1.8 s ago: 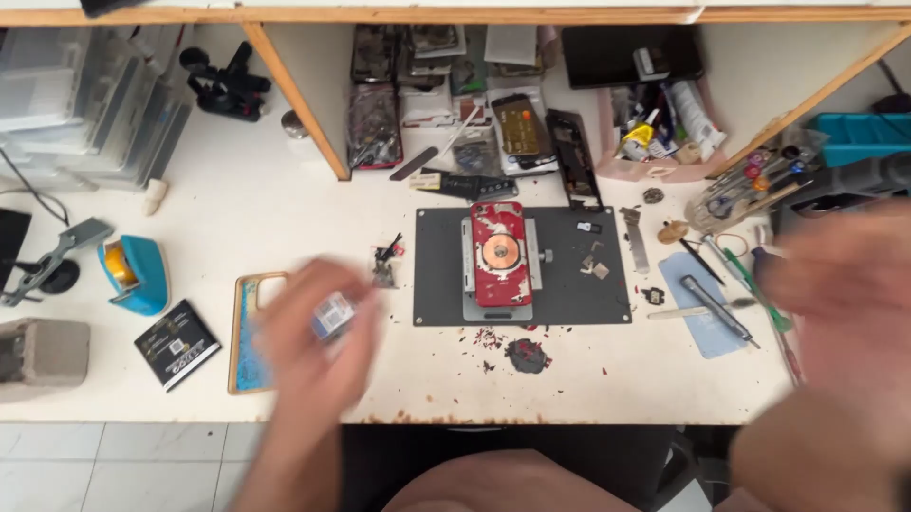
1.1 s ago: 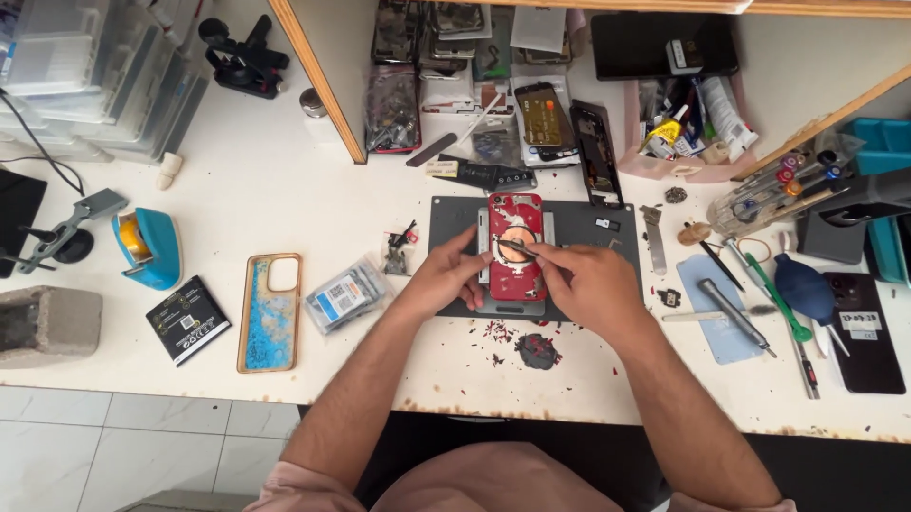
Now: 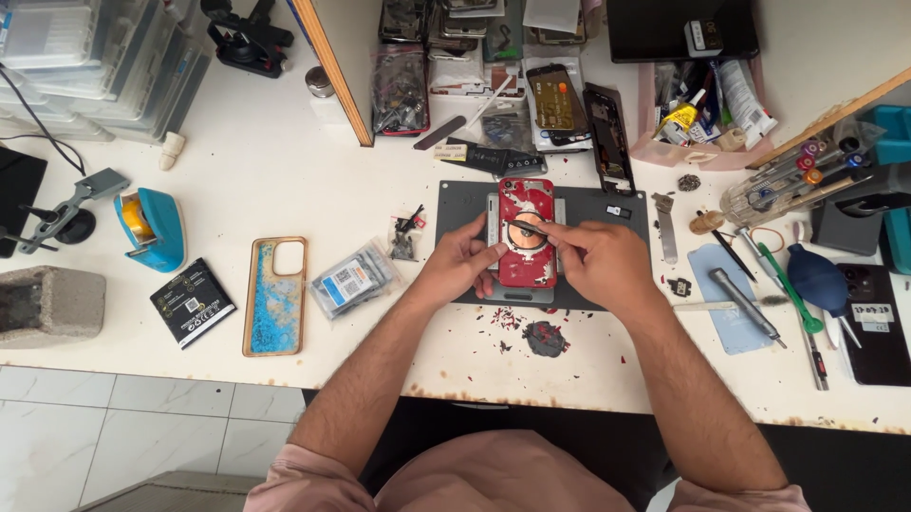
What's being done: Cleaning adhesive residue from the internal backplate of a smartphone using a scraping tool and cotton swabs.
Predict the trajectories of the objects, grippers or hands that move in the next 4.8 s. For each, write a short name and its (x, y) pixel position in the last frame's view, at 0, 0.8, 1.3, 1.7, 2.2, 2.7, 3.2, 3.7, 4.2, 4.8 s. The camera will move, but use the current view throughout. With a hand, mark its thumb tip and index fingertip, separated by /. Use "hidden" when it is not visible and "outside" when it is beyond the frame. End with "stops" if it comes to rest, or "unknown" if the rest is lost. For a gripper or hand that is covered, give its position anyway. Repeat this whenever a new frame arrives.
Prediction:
left hand: (503, 250)/(491, 216) (504, 249)/(491, 216) (493, 238)/(485, 207) (485, 227)/(474, 209) (503, 233)/(490, 222) (505, 233)/(494, 223) (506, 233)/(495, 225) (507, 234)/(497, 228) (470, 210)/(472, 209) (496, 230)/(484, 206)

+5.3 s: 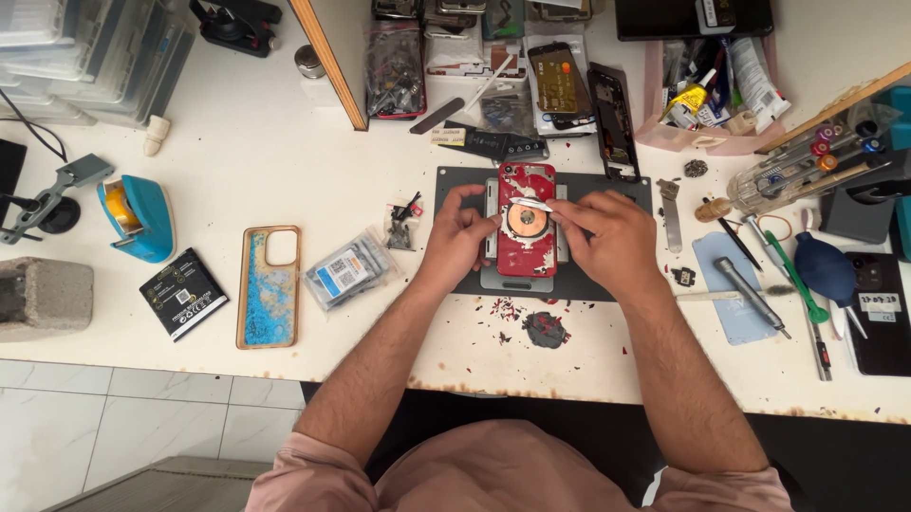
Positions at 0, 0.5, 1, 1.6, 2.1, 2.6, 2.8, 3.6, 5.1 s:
thin metal scraping knife: (542, 208) (543, 207) (542, 207) (554, 216) (552, 253) (598, 231) (571, 223) (549, 212) (574, 280)
left hand: (494, 218)/(484, 195) (472, 199)/(478, 196) (489, 213)/(492, 202) (497, 221)/(495, 204) (513, 253)/(518, 239) (525, 314)/(532, 298) (522, 304)/(525, 293) (486, 226)/(485, 214) (534, 287)/(546, 259)
right hand: (556, 212)/(550, 208) (557, 212)/(554, 208) (554, 212)/(552, 207) (569, 223)/(563, 214) (565, 254)/(557, 251) (607, 240)/(603, 229) (584, 230)/(580, 221) (560, 220)/(557, 211) (589, 285)/(578, 272)

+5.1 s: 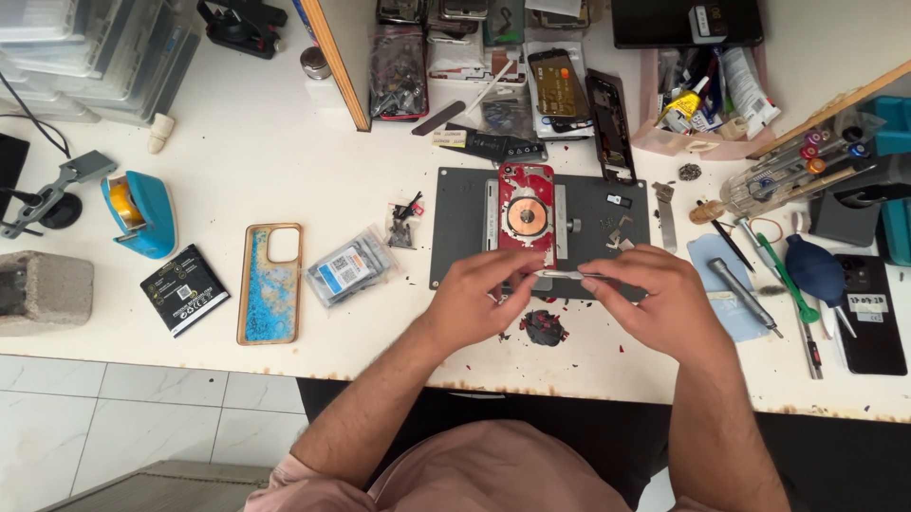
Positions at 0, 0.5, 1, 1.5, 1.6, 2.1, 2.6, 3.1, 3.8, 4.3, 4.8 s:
thin metal scraping knife: (574, 274) (588, 284) (585, 221) (540, 208) (540, 208) (545, 200) (546, 200) (545, 201) (538, 205) stops
left hand: (535, 282)/(547, 254) (534, 295)/(548, 285) (470, 205)/(462, 180) (487, 226)/(479, 191) stops
right hand: (589, 280)/(578, 267) (608, 291)/(599, 278) (594, 234)/(587, 219) (557, 215)/(549, 204) (556, 215)/(549, 204) (562, 206)/(555, 193) (565, 204)/(557, 195) (563, 205)/(554, 194) (553, 212)/(547, 204) stops

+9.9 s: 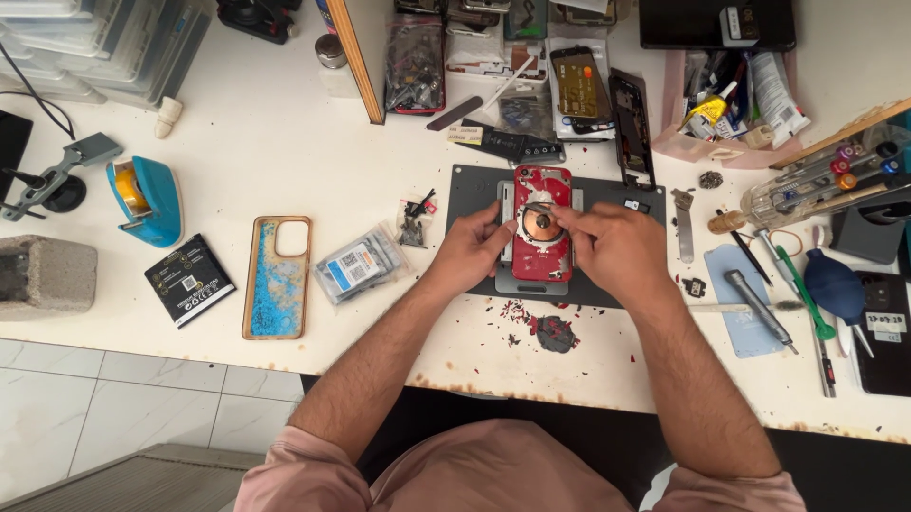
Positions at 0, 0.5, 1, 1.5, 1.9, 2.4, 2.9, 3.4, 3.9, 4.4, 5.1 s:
thin metal scraping knife: (548, 212) (546, 211) (551, 210) (579, 194) (561, 207) (547, 217) stops
left hand: (510, 229)/(507, 205) (509, 228)/(506, 204) (510, 225)/(504, 206) (512, 224)/(501, 207) (485, 204)/(481, 226) (503, 227)/(495, 189) stops
right hand: (569, 225)/(555, 218) (567, 222)/(553, 214) (572, 217)/(559, 210) (596, 207)/(588, 195) (577, 218)/(568, 205) (563, 228)/(555, 217) stops

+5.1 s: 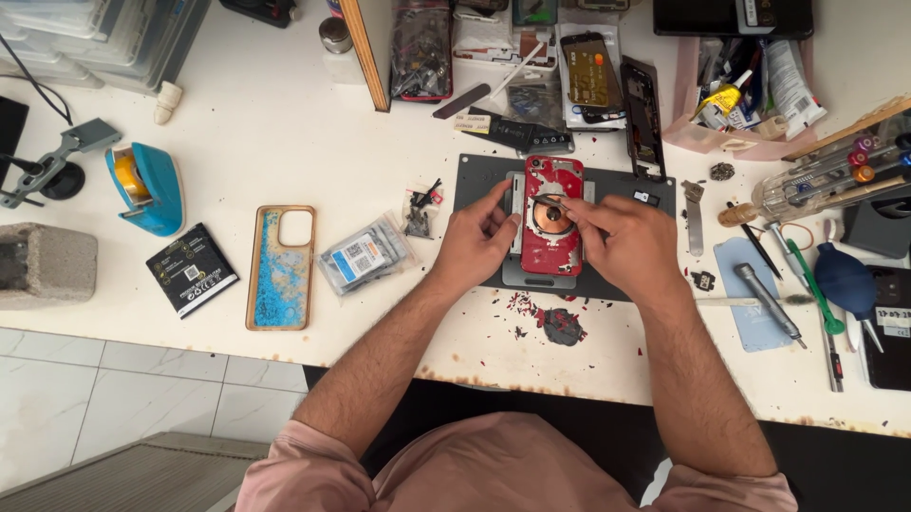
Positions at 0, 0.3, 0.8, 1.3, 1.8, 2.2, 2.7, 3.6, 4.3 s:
right hand: (572, 213)/(564, 206) (571, 211)/(560, 207) (576, 212)/(562, 207) (578, 211)/(565, 209) (577, 213)/(559, 203) (572, 213)/(560, 204) (584, 213)/(562, 206) (582, 219)/(566, 209) (590, 218)/(580, 206)

